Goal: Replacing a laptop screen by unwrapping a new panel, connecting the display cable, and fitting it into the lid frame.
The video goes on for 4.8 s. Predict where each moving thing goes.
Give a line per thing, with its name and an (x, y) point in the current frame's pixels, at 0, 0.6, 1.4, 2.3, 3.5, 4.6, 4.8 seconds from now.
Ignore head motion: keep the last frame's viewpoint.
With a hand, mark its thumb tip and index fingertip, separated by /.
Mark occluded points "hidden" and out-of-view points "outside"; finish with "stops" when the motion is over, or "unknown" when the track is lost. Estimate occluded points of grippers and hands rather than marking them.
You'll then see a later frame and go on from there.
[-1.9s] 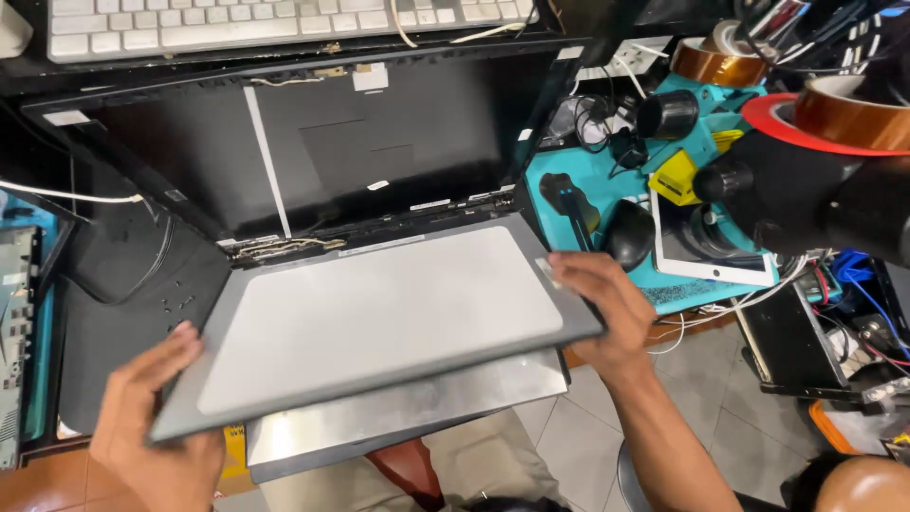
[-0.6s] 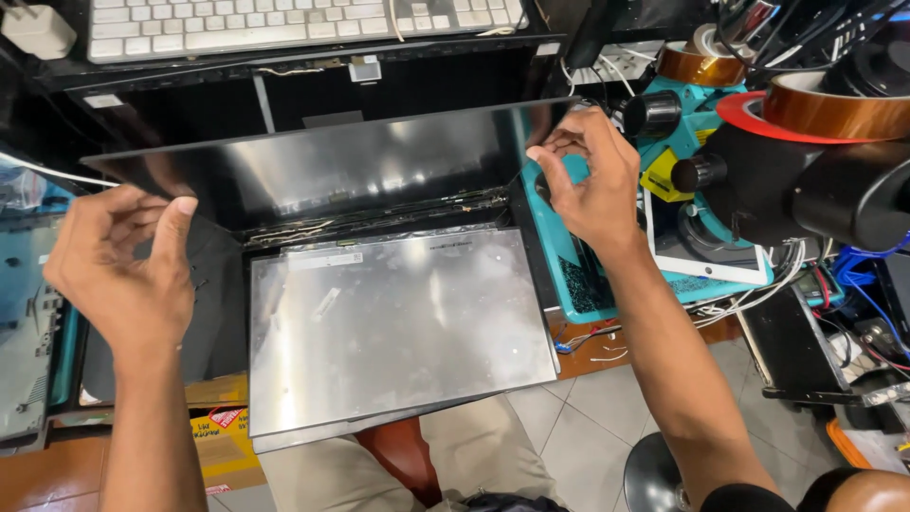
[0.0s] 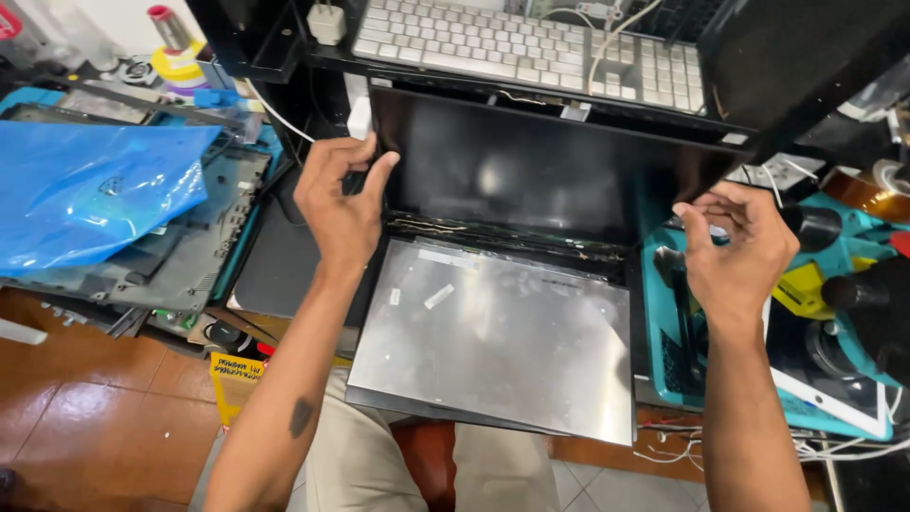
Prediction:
black glossy LCD panel with white and grey back: (533, 174) (529, 169) (537, 171) (530, 173) (517, 168) (510, 168) (509, 169)
left hand: (392, 153)/(375, 140) (395, 149)/(377, 141) (396, 139)/(383, 119) (430, 93)/(413, 91) (432, 102)/(397, 118) (433, 110)/(371, 129) (431, 109)/(397, 109)
right hand: (682, 200)/(710, 193) (692, 188)/(701, 199) (717, 150)/(755, 183) (689, 135)/(704, 127) (549, 127)/(597, 138) (538, 121)/(552, 133) (537, 116)/(556, 135)

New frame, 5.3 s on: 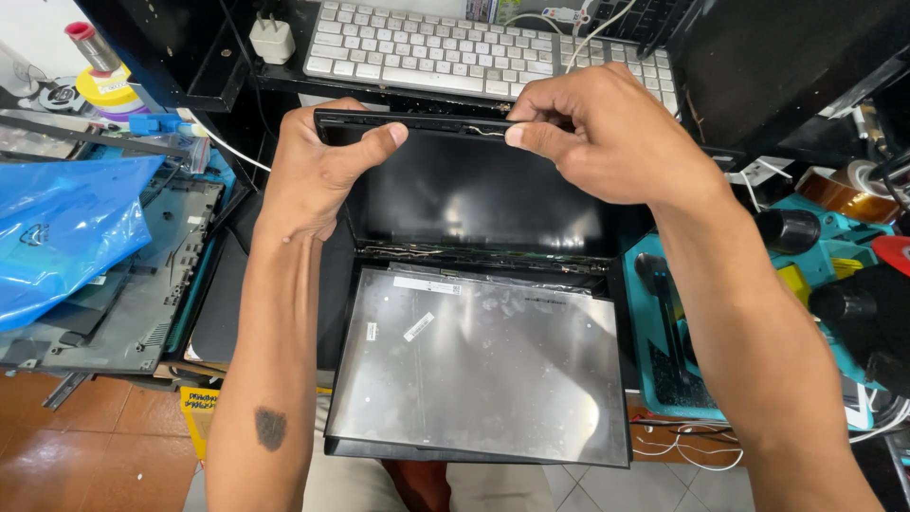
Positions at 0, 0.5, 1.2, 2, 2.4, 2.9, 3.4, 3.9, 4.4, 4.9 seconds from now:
black glossy LCD panel with white and grey back: (483, 192) (477, 187) (471, 188) (479, 195) (499, 200) (490, 192) (490, 187) (511, 191) (519, 193) (521, 208)
left hand: (398, 129)/(362, 107) (388, 144)/(368, 123) (333, 170)/(350, 175) (355, 144)/(330, 114) (484, 154)/(460, 108) (486, 138)/(453, 136) (484, 136)/(463, 104) (449, 132)/(429, 99) (409, 144)/(400, 116) (413, 174)/(375, 124)
right hand: (512, 131)/(537, 155) (512, 132)/(516, 116) (529, 154)/(540, 146) (529, 157)/(538, 153) (541, 156)/(545, 153) (516, 125)/(526, 146) (515, 114)/(532, 144) (643, 135)/(640, 144) (619, 186)/(649, 148) (617, 203)/(646, 167)

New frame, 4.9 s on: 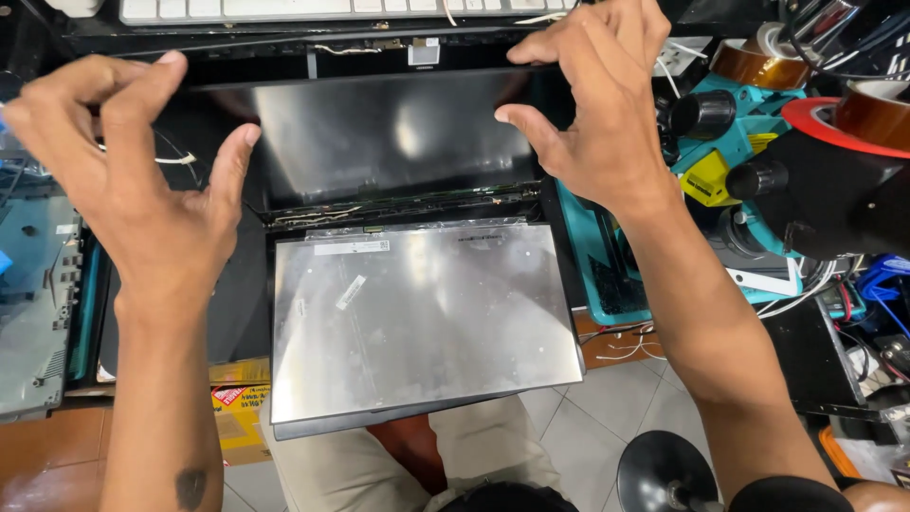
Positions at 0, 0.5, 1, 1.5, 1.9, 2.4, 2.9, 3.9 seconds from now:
black glossy LCD panel with white and grey back: (391, 138) (402, 150) (407, 169) (411, 161) (410, 142) (404, 143) (395, 142) (341, 116)
black laptop with red-lit keys: (405, 209) (405, 209) (405, 209) (405, 209) (405, 209) (416, 211) (409, 215) (388, 202)
left hand: (250, 119)/(178, 62) (213, 153)/(163, 159) (230, 194)/(206, 202) (231, 190)/(201, 192) (199, 157)/(208, 174) (193, 153)/(200, 173) (191, 55)/(173, 45) (227, 52)/(190, 63)
right hand: (495, 111)/(526, 64) (583, 120)/(629, 96) (591, 154)/(594, 158) (591, 147)/(609, 151) (591, 129)/(602, 142) (622, 45)/(611, 29) (602, 34)/(598, 31) (388, 40)/(405, 17)

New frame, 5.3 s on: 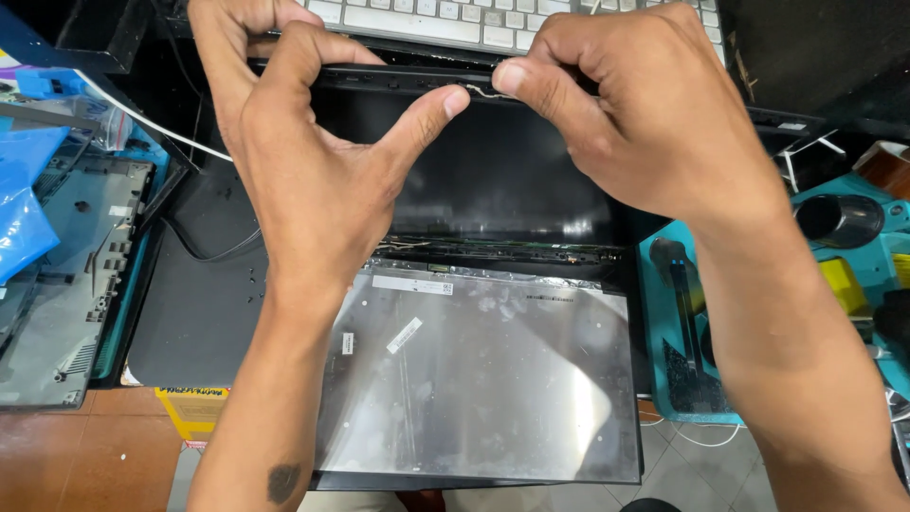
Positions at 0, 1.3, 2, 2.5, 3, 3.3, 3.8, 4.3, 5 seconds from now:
black glossy LCD panel with white and grey back: (476, 171) (511, 181) (505, 169) (494, 181) (477, 193) stops
blue plastic bag: (23, 199) (23, 199) (23, 199) (23, 199) (23, 199) (23, 199) outside hidden outside
left hand: (467, 82)/(365, 70) (353, 177)/(329, 116) (339, 235)/(315, 208) (307, 263)/(260, 223) outside outside outside unknown
right hand: (507, 64)/(576, 115) (692, 199)/(764, 113) (646, 238)/(665, 217) (628, 251)/(676, 222) (726, 314)/(683, 290) (646, 386)/(624, 329) (112, 428)/(114, 393) outside outside

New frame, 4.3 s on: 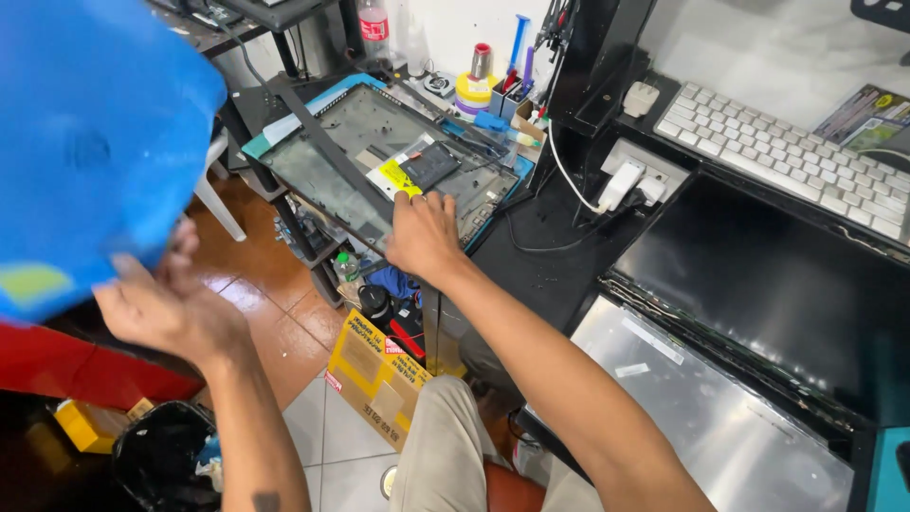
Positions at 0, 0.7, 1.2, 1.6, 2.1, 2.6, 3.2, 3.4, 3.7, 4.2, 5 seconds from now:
blue plastic bag: (85, 142) (151, 258) (166, 282) (218, 224) (398, 150) (440, 205) stops
thin black screen bezel: (338, 159) (341, 172) (341, 163) (393, 71) (752, 144) hidden outside outside outside outside (891, 386)
left hand: (125, 252)/(146, 248) (205, 352)/(222, 362) (226, 353)/(231, 361) (267, 304)/(263, 306) (395, 235)/(390, 219) (307, 219)/(379, 133) (144, 230)/(176, 191) (253, 160)/(277, 195) (478, 338)/(482, 317) (667, 297)/(666, 279) (637, 278)/(625, 273)
right hand: (387, 241)/(402, 203) (421, 223)/(411, 198) (418, 228)/(419, 204) (423, 116)/(408, 92) (767, 258)/(714, 144) (646, 418)/(649, 360) outside outside outside outside (888, 431)/(897, 447)

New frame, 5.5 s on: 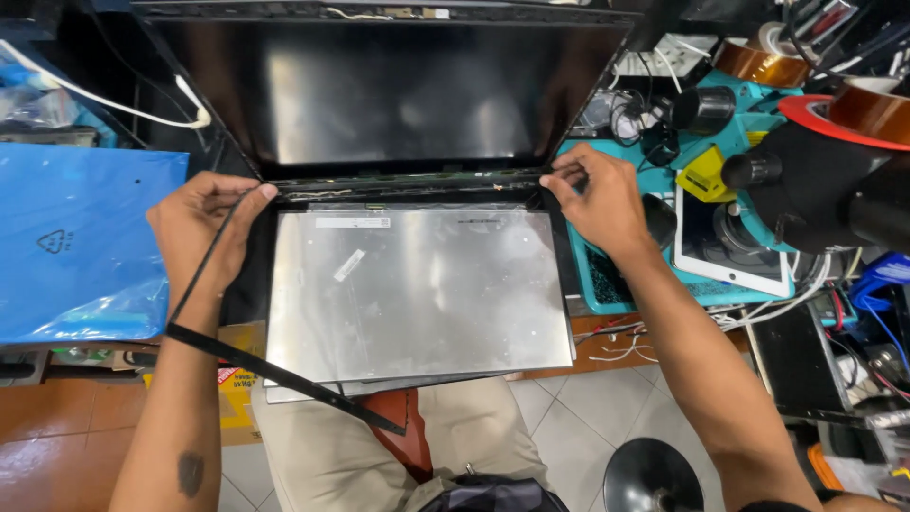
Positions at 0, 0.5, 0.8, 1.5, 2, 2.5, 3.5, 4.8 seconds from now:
black glossy LCD panel with white and grey back: (401, 95) (401, 95) (401, 95) (401, 95) (401, 95) (401, 95) (388, 100) (566, 104)
silver metal-backed LCD panel: (417, 294) (412, 291) (420, 294) (243, 310) outside outside outside outside
black laptop with red-lit keys: (408, 188) (408, 188) (408, 188) (408, 188) (408, 188) (408, 188) (388, 210) (385, 110)
thin black screen bezel: (405, 182) (346, 186) (125, 283) outside outside outside (325, 476) (78, 491)
left hand: (272, 185)/(259, 187) (190, 202)/(179, 209) outside outside outside outside (283, 403)/(303, 445) outside
right hand: (544, 179)/(556, 174) (492, 407)/(480, 327) (563, 359)/(499, 329) (474, 325)/(418, 300) outside (9, 372)/outside (457, 13)/(526, 49) (645, 168)/(639, 194)

